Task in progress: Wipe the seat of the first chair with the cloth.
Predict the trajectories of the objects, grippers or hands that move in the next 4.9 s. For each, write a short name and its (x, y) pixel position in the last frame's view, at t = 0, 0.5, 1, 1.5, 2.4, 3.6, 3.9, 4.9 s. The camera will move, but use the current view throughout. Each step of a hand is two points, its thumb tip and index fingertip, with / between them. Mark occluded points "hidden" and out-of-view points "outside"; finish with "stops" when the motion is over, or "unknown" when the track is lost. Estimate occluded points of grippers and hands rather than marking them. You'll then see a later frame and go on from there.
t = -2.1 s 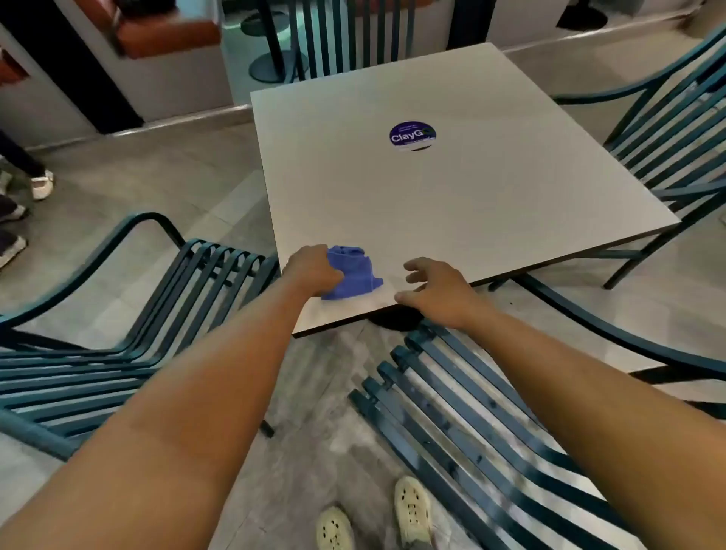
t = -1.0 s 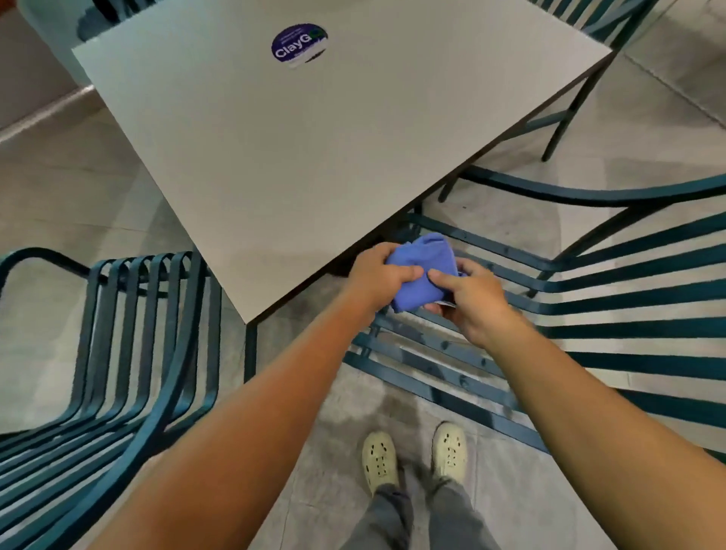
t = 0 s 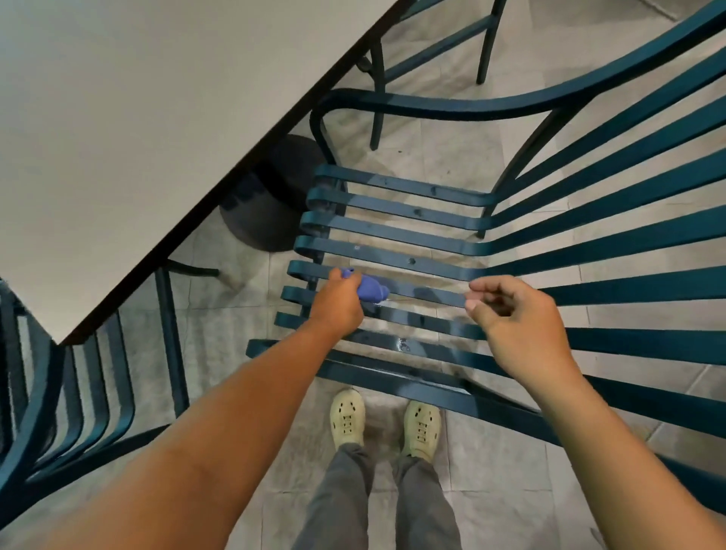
blue cloth: (365, 288) (341, 298) (388, 309) (448, 322) (439, 329) (365, 328) (368, 293) (314, 251)
left hand: (353, 305)/(362, 280) (357, 313)/(343, 282) (391, 327)/(395, 297) (449, 331)/(457, 319) (455, 350)/(447, 356) (359, 335)/(357, 337) (373, 274)/(382, 276) (330, 256)/(325, 237)
right hand: (466, 301)/(466, 283) (446, 370)/(454, 353) (505, 298)/(531, 243) (533, 329)/(530, 294) (530, 333)/(526, 300) (530, 330)/(527, 301) (528, 326)/(524, 298) (521, 288)/(533, 258)

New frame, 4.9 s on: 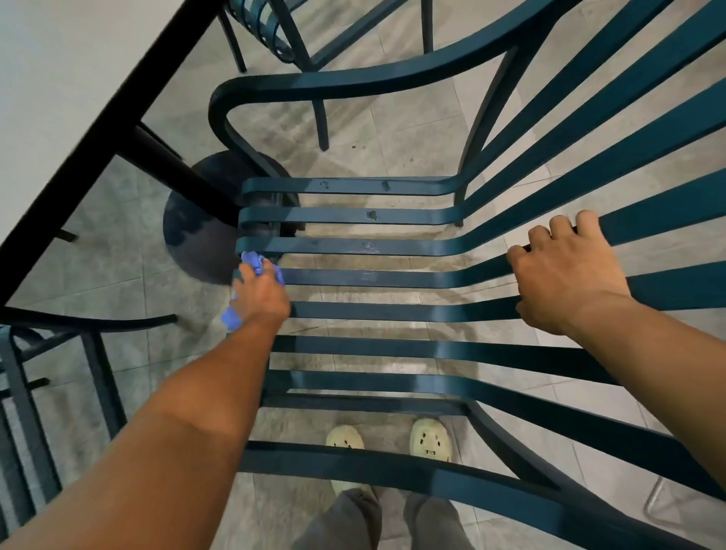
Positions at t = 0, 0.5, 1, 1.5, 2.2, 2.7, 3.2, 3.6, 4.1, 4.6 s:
blue cloth: (252, 286) (383, 293) (381, 233) (375, 244) (408, 248) (457, 186) (385, 201) (284, 203) (437, 211) (248, 217)
left hand: (273, 289)/(264, 266) (413, 306)/(416, 286) (396, 239)/(399, 232) (396, 256)/(393, 231) (431, 264)/(429, 243) (453, 203)/(463, 178) (394, 214)/(389, 196) (286, 228)/(290, 201) (439, 226)/(444, 211) (259, 209)/(247, 207)
right hand: (506, 295)/(515, 253) (510, 295)/(513, 257) (515, 255)/(512, 199) (525, 255)/(522, 206) (524, 252)/(525, 210) (507, 211)/(515, 156) (525, 206)/(515, 166) (522, 204)/(518, 165) (517, 205)/(518, 169) (516, 208)/(518, 167)

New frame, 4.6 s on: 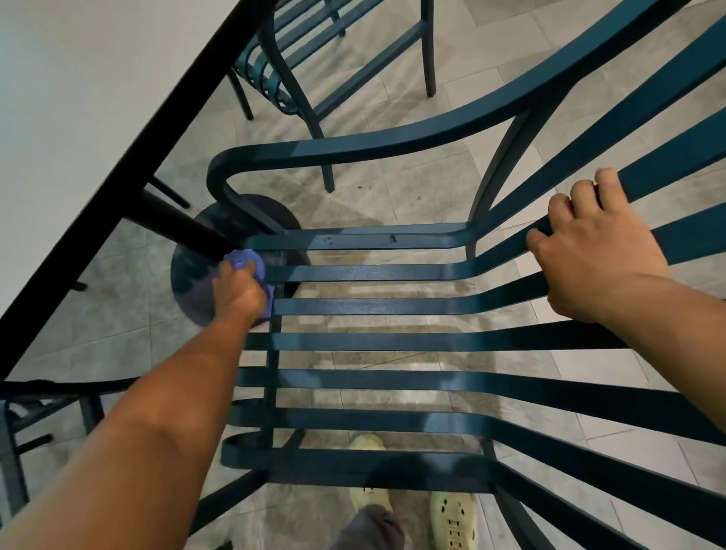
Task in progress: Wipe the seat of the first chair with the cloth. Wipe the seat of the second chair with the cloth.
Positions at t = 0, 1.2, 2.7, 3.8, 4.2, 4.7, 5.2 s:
blue cloth: (248, 278) (341, 228) (282, 246) (394, 340) (422, 514) outside hidden
left hand: (259, 269)/(247, 267) (348, 247)/(354, 220) (289, 236)/(273, 227) (385, 306)/(387, 302) (361, 391)/(420, 387) outside/(518, 505) unknown
right hand: (539, 281)/(538, 233) (539, 278)/(534, 232) (540, 276)/(534, 237) (470, 317)/(474, 325) (455, 530)/(444, 489) outside unknown

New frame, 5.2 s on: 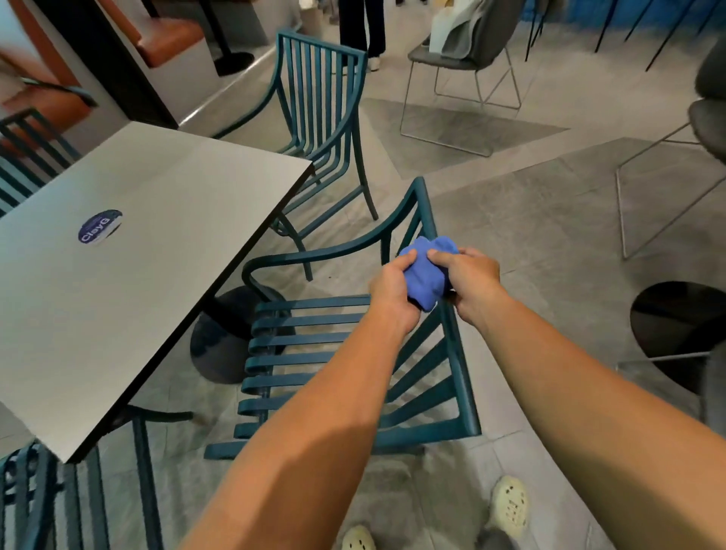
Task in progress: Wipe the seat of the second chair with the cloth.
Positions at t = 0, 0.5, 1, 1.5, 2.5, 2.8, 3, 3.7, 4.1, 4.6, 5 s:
blue cloth: (427, 272) (556, 225) (514, 183) (473, 134) (366, 118) (343, 115) (333, 114) (304, 117) (303, 141) (331, 158) (340, 162)
left hand: (415, 256)/(426, 261) (543, 210)/(552, 214) (502, 174)/(505, 183) (460, 128)/(464, 138) (361, 112)/(359, 119) (338, 110)/(337, 117) (327, 108)/(327, 118) (306, 112)/(299, 122) (304, 141)/(297, 139) (332, 159)/(329, 157) (341, 160)/(339, 163)
right hand: (427, 255)/(437, 253) (556, 206)/(564, 203) (516, 167)/(518, 166) (473, 120)/(476, 118) (372, 82)/(373, 82) (348, 81)/(351, 82) (337, 84)/(338, 84) (326, 98)/(321, 99) (330, 116)/(321, 116) (338, 129)/(329, 129) (336, 128)/(335, 128)

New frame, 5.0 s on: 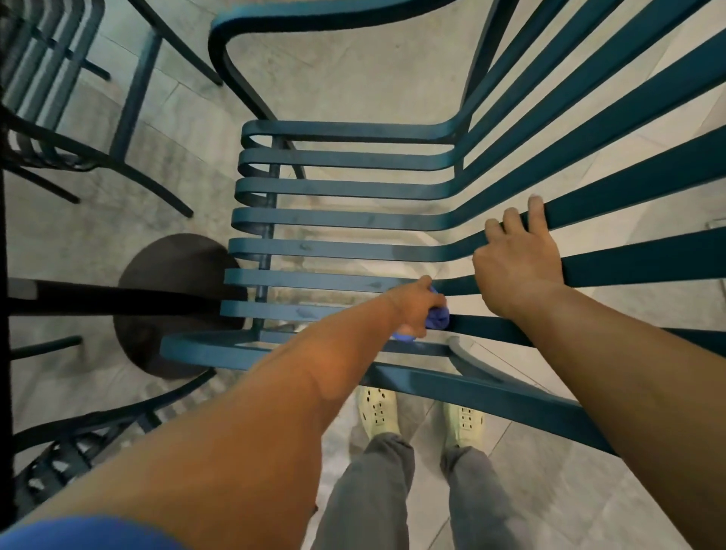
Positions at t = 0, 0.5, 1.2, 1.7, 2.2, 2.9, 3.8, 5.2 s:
blue cloth: (429, 319) (263, 310) (427, 319) (340, 293) (262, 269) (430, 284) (290, 241) (291, 211)
left hand: (427, 328)/(432, 309) (270, 297)/(267, 305) (426, 319)/(422, 319) (452, 295)/(461, 277) (260, 282)/(262, 284) (427, 288)/(429, 283) (298, 260)/(301, 247) (305, 221)/(296, 209)
right hand: (487, 282)/(493, 265) (486, 286)/(490, 264) (489, 284)/(494, 268) (490, 284)/(495, 270) (489, 285)/(495, 271) (489, 286)/(495, 273) (487, 285)/(481, 251) (487, 244)/(487, 204)

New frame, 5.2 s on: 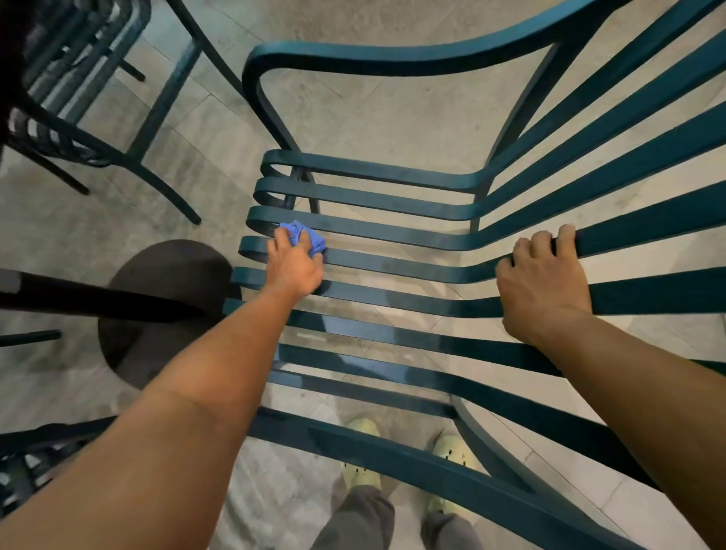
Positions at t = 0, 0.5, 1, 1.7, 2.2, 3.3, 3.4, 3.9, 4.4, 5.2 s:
blue cloth: (301, 239) (444, 266) (292, 241) (344, 250) (460, 220) (407, 225) (445, 230) (459, 202) (292, 176) (445, 206)
left hand: (314, 251)/(306, 237) (457, 280)/(456, 272) (304, 245)/(300, 241) (352, 252)/(367, 260) (453, 227)/(456, 225) (415, 238)/(418, 227) (451, 242)/(452, 236) (459, 223)/(463, 201) (304, 173)/(297, 169) (455, 217)/(461, 218)
right hand: (506, 308)/(510, 265) (511, 304)/(515, 277) (508, 308)/(511, 277) (509, 308)/(512, 280) (488, 300)/(502, 273) (507, 267)/(515, 249) (508, 264)/(516, 249) (507, 231)/(514, 190) (516, 227)/(510, 199) (510, 227)/(521, 210)

